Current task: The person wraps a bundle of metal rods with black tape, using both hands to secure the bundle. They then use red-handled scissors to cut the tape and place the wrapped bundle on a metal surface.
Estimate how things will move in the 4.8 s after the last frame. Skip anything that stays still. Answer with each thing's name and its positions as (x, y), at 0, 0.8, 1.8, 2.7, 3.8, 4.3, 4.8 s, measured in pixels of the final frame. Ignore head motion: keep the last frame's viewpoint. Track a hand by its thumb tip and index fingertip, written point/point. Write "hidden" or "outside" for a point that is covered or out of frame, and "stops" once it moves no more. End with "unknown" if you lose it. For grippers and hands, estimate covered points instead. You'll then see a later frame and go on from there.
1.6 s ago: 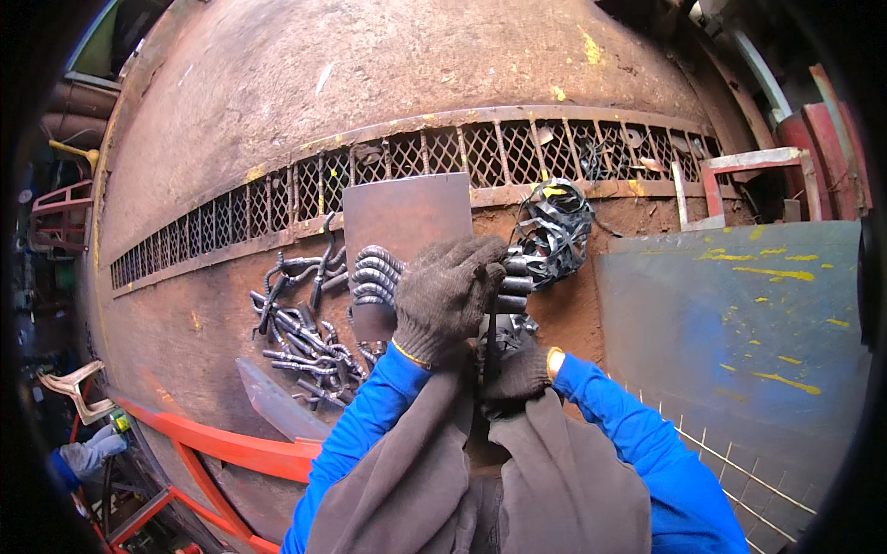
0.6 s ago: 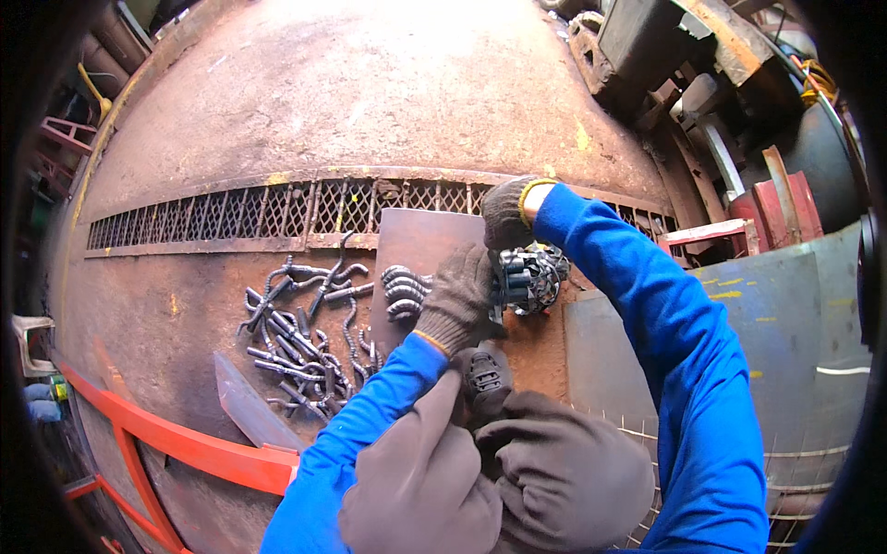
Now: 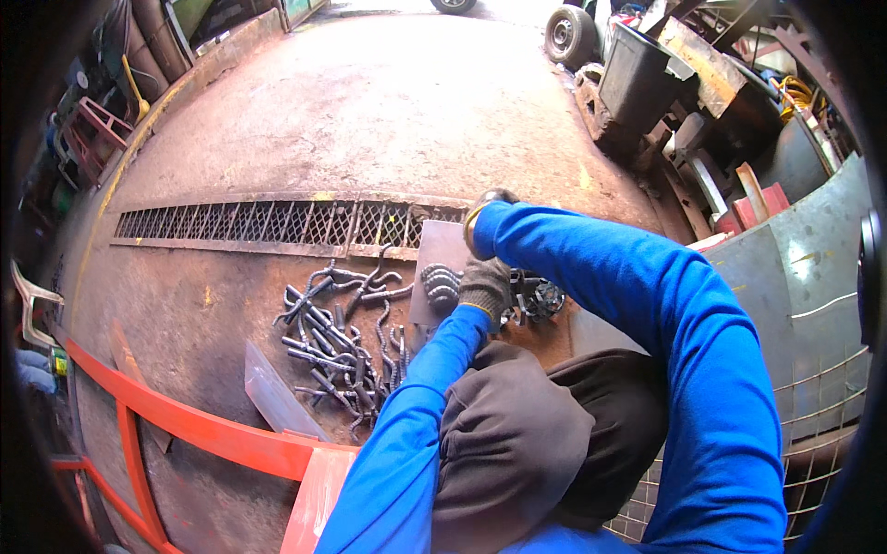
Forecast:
strip of black tape: (518, 276) (524, 274) (533, 272) (519, 291) (553, 329) (560, 308) (500, 327)
left hand: (504, 290)/(496, 270) (509, 275)/(501, 251) (517, 274)/(509, 246) (520, 281)/(506, 252) (518, 285)/(504, 251) (521, 287)/(509, 252) (529, 292)/(513, 256)
right hand: (478, 253)/(473, 239) (527, 306)/(536, 308) (550, 296)/(552, 293) (528, 336)/(526, 330) (563, 382)/(585, 358) (606, 278)/(604, 271) (505, 338)/(497, 339)

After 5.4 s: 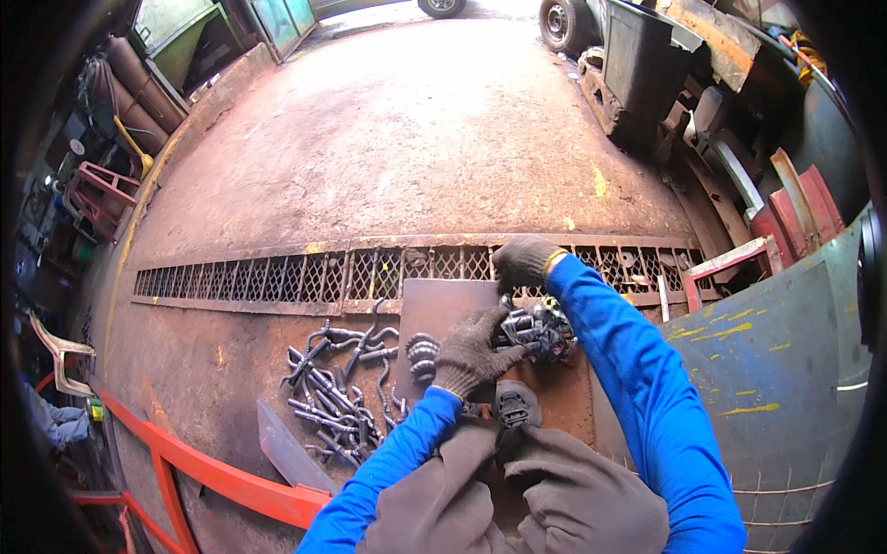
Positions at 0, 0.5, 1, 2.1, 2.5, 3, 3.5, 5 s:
strip of black tape: (504, 299) (509, 328) (530, 345) (529, 337) (525, 346) (512, 334) (506, 329) (531, 343)
left hand: (523, 352)/(504, 312) (523, 350)/(511, 311) (516, 357)/(519, 339) (522, 352)/(524, 347) (519, 357)/(525, 336) (512, 344)/(504, 323) (509, 340)/(498, 331) (523, 346)/(519, 320)
right hand: (502, 291)/(511, 275) (520, 300)/(526, 301) (550, 347)/(554, 349) (512, 389)/(518, 385) (526, 362)/(530, 364) (530, 349)/(531, 337) (525, 352)/(524, 342) (581, 366)/(582, 358)

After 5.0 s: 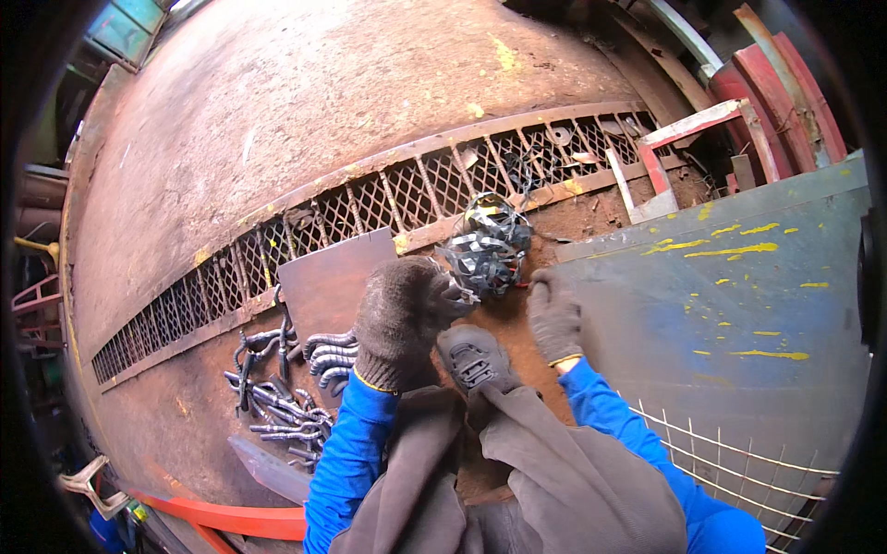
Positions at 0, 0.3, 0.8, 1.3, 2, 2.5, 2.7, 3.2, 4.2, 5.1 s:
red-handled scissors: (524, 285) (524, 285) (524, 285) (507, 317) (512, 334) (529, 323) (536, 324) (511, 375) (497, 324) (515, 294)
left hand: (449, 300)/(430, 270) (419, 280)/(416, 273) (457, 289)/(458, 252) (452, 289)/(465, 254) (463, 295)/(453, 251) (459, 295)/(451, 252) (458, 293)/(454, 250) (462, 291)/(454, 248) (459, 296)/(454, 252) (466, 293)/(466, 260)
right hand: (536, 286)/(536, 275) (502, 289)/(512, 274) (506, 304)/(528, 283) (515, 328)/(529, 314) (527, 338)/(514, 343) (528, 345)/(516, 327) (544, 338)/(517, 316) (511, 429)/(481, 394) (500, 361)/(473, 349) (541, 331)/(487, 302)

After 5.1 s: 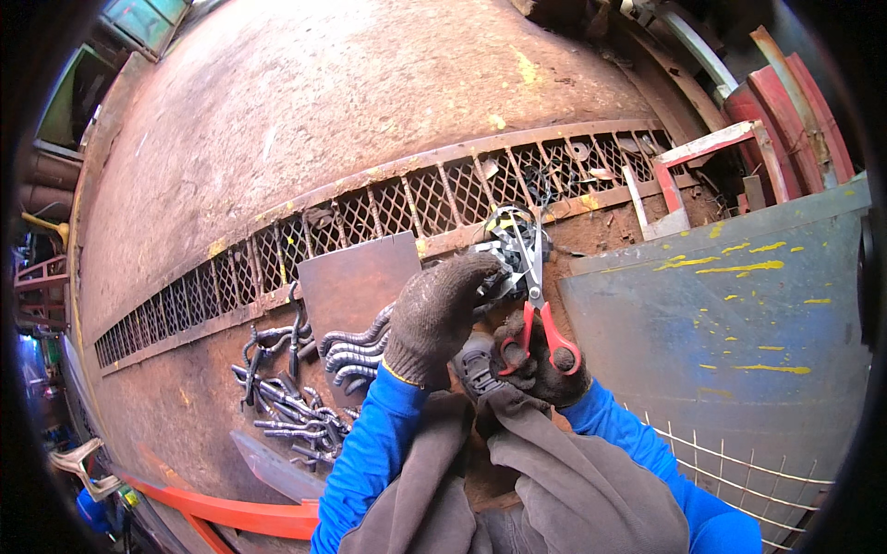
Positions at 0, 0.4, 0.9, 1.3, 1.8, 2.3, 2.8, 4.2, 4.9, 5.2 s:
bundle of bent metal rods: (388, 335) (385, 337) (388, 335) (386, 334) (381, 306) (363, 322) stops
strip of black tape: hidden hidden hidden hidden (410, 252) (405, 259) (396, 255) (374, 293) (369, 281) (365, 267)
red-handled scissors: (536, 302) (560, 264) (551, 292) (548, 302) stops
left hand: (488, 299)/(490, 266) (483, 299)/(488, 260) (483, 300)/(480, 258) (481, 302)/(460, 257) (387, 238)/(380, 203) (374, 235)/(376, 214) (388, 237)/(399, 209) (379, 299)/(368, 266) (362, 299)/(352, 277) (351, 289)/(349, 273)
right hand: (559, 340)/(506, 309) (554, 302)/(547, 276) (537, 337)/(548, 322) (455, 328)/(464, 281) (411, 286)/(391, 254) (388, 278)/(394, 242) (403, 303)/(388, 277) (383, 296)/(369, 261) (381, 280)/(369, 255) (388, 281)/(384, 266)

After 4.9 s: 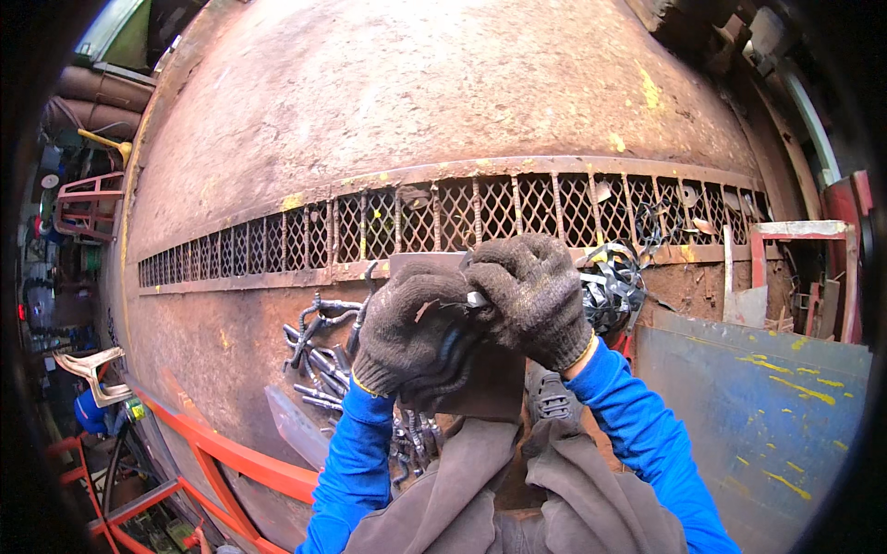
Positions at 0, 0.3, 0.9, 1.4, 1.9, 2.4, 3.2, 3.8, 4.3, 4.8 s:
bundle of bent metal rods: (455, 339) (452, 341) (452, 332) (455, 330) (448, 339) (452, 338) (437, 334) (434, 338) (436, 329) (424, 339)
strip of black tape: (471, 299) (470, 282) (485, 297) (494, 307) (477, 286) (484, 305) (468, 295) (454, 291) (447, 281) (434, 296)
left hand: (457, 314)/(455, 291) (447, 299)/(450, 283) (440, 287)/(446, 276) (460, 309)/(463, 295) (456, 250)/(465, 247) (456, 269)/(464, 266) (428, 304)/(426, 276) (441, 315)/(442, 295) (445, 321)/(458, 313) (473, 331)/(477, 318)
right hand: (484, 300)/(480, 272) (493, 306)/(495, 290) (518, 330)/(530, 321) (513, 323)/(503, 296) (499, 296)/(487, 296) (532, 287)/(518, 301) (492, 302)/(487, 268) (468, 268)/(447, 250) (454, 264)/(440, 250) (434, 246)/(434, 252)

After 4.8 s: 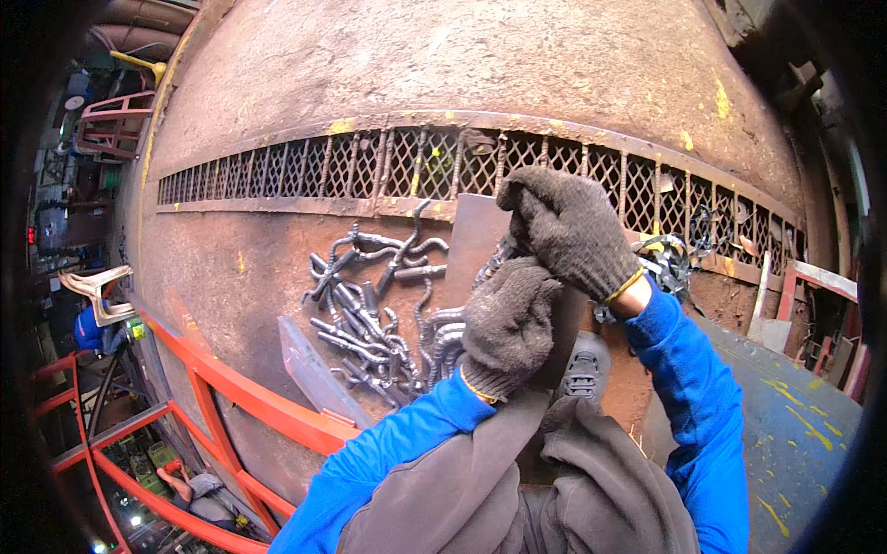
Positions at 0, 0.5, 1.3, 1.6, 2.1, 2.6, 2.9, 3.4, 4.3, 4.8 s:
bundle of bent metal rods: (485, 291) (511, 287) (511, 286) (513, 280) (503, 298) (500, 307) (500, 308) (504, 305) (516, 296) (515, 291)
strip of black tape: (507, 247) (552, 276) (542, 261) (552, 260) (550, 221) (540, 214) (540, 212) (545, 223) (541, 258) (546, 265)
left hand: (539, 292)/(547, 280) (515, 224)/(525, 236) (508, 238)/(519, 248) (515, 245)/(527, 259) (519, 240)/(533, 226) (540, 258)/(554, 245) (537, 260)/(555, 249) (534, 262)/(538, 246) (517, 284)/(526, 252) (523, 254)/(529, 256)
right hand: (519, 194)/(514, 200) (564, 295)/(550, 269) (556, 280)/(569, 283) (594, 257)/(581, 288) (558, 259)/(554, 222) (553, 270)/(539, 223) (549, 271)/(535, 225) (556, 275)/(554, 229) (568, 299)/(559, 270) (571, 281)/(560, 272)

